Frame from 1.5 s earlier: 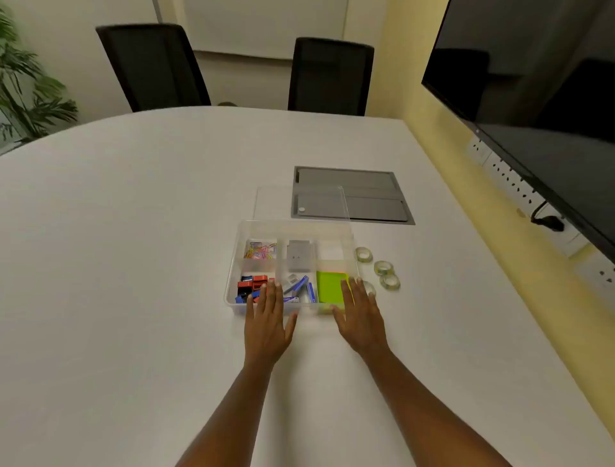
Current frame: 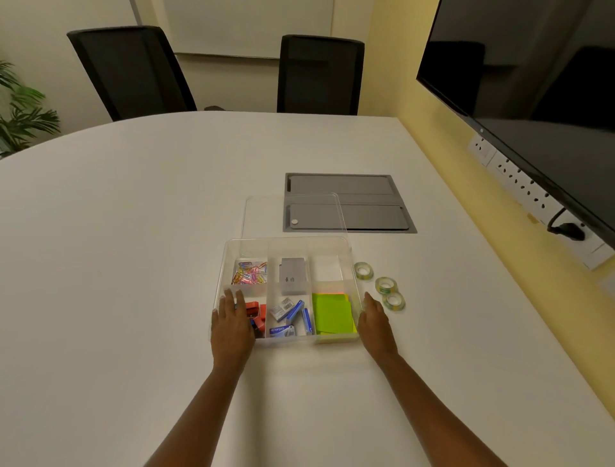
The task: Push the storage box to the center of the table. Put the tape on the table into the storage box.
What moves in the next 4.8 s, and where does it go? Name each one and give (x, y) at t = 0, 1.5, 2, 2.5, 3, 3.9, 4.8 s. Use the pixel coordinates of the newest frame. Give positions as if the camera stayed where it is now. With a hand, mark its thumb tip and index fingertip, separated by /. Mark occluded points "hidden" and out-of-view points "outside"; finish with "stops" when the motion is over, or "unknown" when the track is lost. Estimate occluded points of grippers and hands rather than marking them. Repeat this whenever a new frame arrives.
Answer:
small clear tape roll: (372, 311) (372, 311) (367, 309) (330, 278) (326, 293) stops
small clear tape roll: (386, 285) (386, 285) (386, 285) (386, 285) (364, 281) (325, 275) (330, 280)
left hand: (248, 320)/(236, 291) (235, 324)/(218, 302) (274, 295)/(262, 277) (277, 295)/(264, 280) stops
right hand: (366, 311)/(367, 292) (359, 320)/(360, 299) (368, 324)/(364, 313) (335, 285)/(332, 280) (371, 279)/(364, 272) (328, 279)/(326, 272) (387, 303)/(387, 289)

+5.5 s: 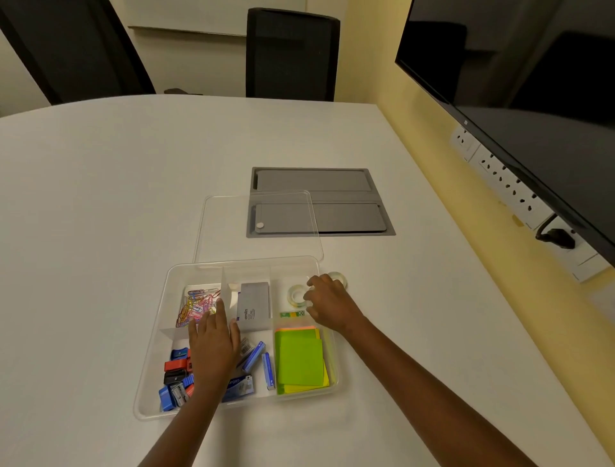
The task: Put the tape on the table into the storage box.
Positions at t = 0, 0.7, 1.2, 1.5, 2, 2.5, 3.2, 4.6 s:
small clear tape roll: (338, 310) (313, 305) (313, 305) hidden hidden hidden hidden (309, 319)
small clear tape roll: (338, 280) (335, 281) (307, 262) (286, 285) (283, 291) stops
left hand: (232, 323)/(217, 304) (232, 322)/(218, 305) (232, 320)/(218, 305) (231, 319)/(217, 304) (232, 320)/(217, 301) (230, 331)/(216, 309) (227, 331)/(216, 307) (225, 331)/(218, 318)
right hand: (310, 302)/(306, 293) (334, 298)/(338, 283) (305, 265)/(309, 260) (285, 284)/(289, 278) (298, 287)/(291, 273) (314, 308)/(308, 297) (290, 321)/(279, 324) (317, 305)/(312, 305)

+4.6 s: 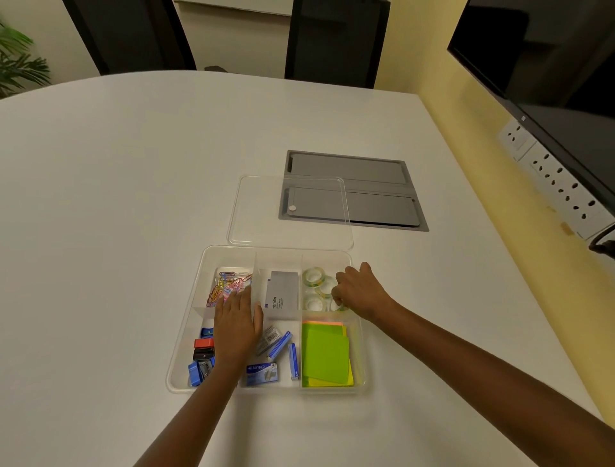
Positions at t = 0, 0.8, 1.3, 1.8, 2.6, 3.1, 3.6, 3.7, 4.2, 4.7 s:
small clear tape roll: (313, 276) (313, 276) (312, 276) (314, 275) (328, 285) (327, 277) (323, 277) (322, 277) (328, 272) (333, 267)
right hand: (346, 292)/(341, 292) (350, 289)/(352, 301) (324, 292)/(320, 292) (336, 283)/(323, 278) (344, 306)/(341, 300) (331, 282)/(333, 273) (315, 278)/(325, 266) (316, 277)/(325, 265) (315, 275)/(322, 255) (325, 296)/(326, 297)

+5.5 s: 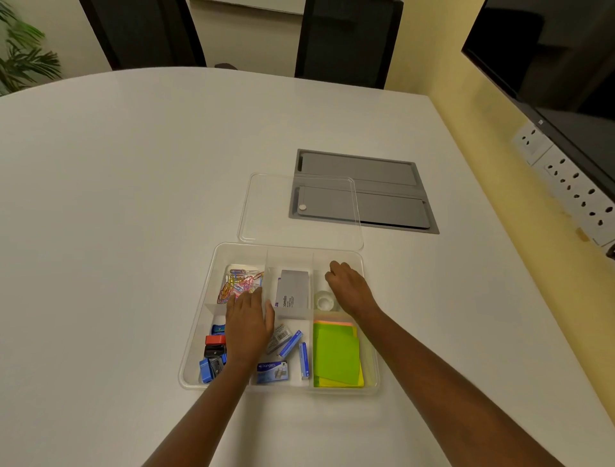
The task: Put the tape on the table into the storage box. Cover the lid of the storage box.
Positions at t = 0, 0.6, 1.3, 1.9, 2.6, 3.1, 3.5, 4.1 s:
clear plastic lid: (302, 212) (302, 212) (302, 212) (302, 212) (296, 190) (276, 169) (287, 247) (292, 287)
left hand: (268, 303)/(261, 294) (255, 296)/(243, 273) (231, 284)/(208, 263) (220, 223)/(219, 228) (228, 190)/(235, 212) (188, 186)/(227, 205) (207, 232)/(218, 222) (214, 266)/(215, 242)
right hand: (342, 288)/(338, 280) (352, 298)/(367, 275) (362, 296)/(372, 270) (368, 250)/(367, 249) (359, 220)/(355, 213) (368, 197)/(365, 192) (377, 225)/(373, 213) (374, 274)/(363, 272)

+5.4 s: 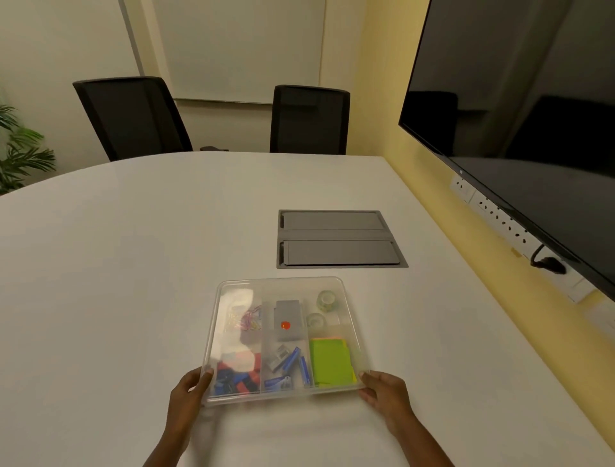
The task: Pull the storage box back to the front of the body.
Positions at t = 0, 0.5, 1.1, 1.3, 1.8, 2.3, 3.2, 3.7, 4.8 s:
clear compartment storage box: (284, 342) (284, 342) (284, 342) (284, 342) (284, 342) (284, 342) (284, 342) (286, 343) (284, 313)
clear plastic lid: (284, 337) (283, 335) (282, 335) (281, 334) (284, 331) (284, 331) (285, 332) (285, 334) (282, 306)
left hand: (209, 369)/(214, 369) (207, 392)/(210, 393) (207, 390)/(204, 391) (205, 375)/(203, 375) (216, 299)/(218, 306) (226, 281)/(225, 289) (226, 282)/(223, 290) (221, 299)/(217, 299) (241, 329)/(227, 307)
right hand: (358, 379)/(359, 381) (366, 379)/(369, 358) (361, 386)/(355, 360) (353, 366)/(350, 347) (331, 317)/(331, 304) (333, 326)/(331, 317) (336, 281)/(341, 285) (344, 303)/(344, 304) (323, 312)/(326, 322)

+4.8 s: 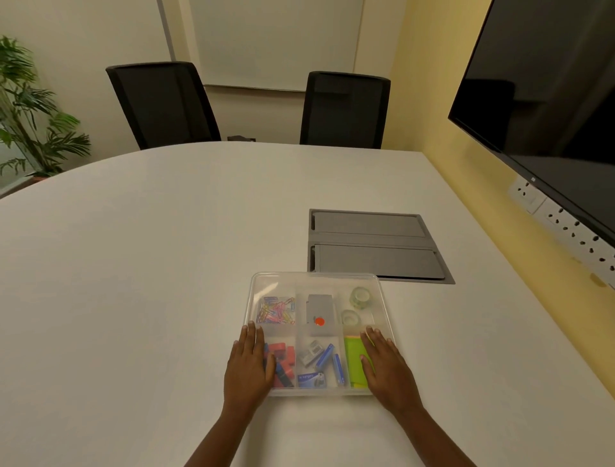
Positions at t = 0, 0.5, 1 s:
clear compartment storage box: (318, 335) (320, 316) (320, 318)
clear plastic lid: (318, 329) (320, 312) (320, 312)
left hand: (270, 349)/(256, 323) (273, 328)/(261, 305) (304, 346)/(293, 321)
right hand: (366, 342)/(365, 347) (359, 333)/(360, 310) (331, 348)/(346, 322)

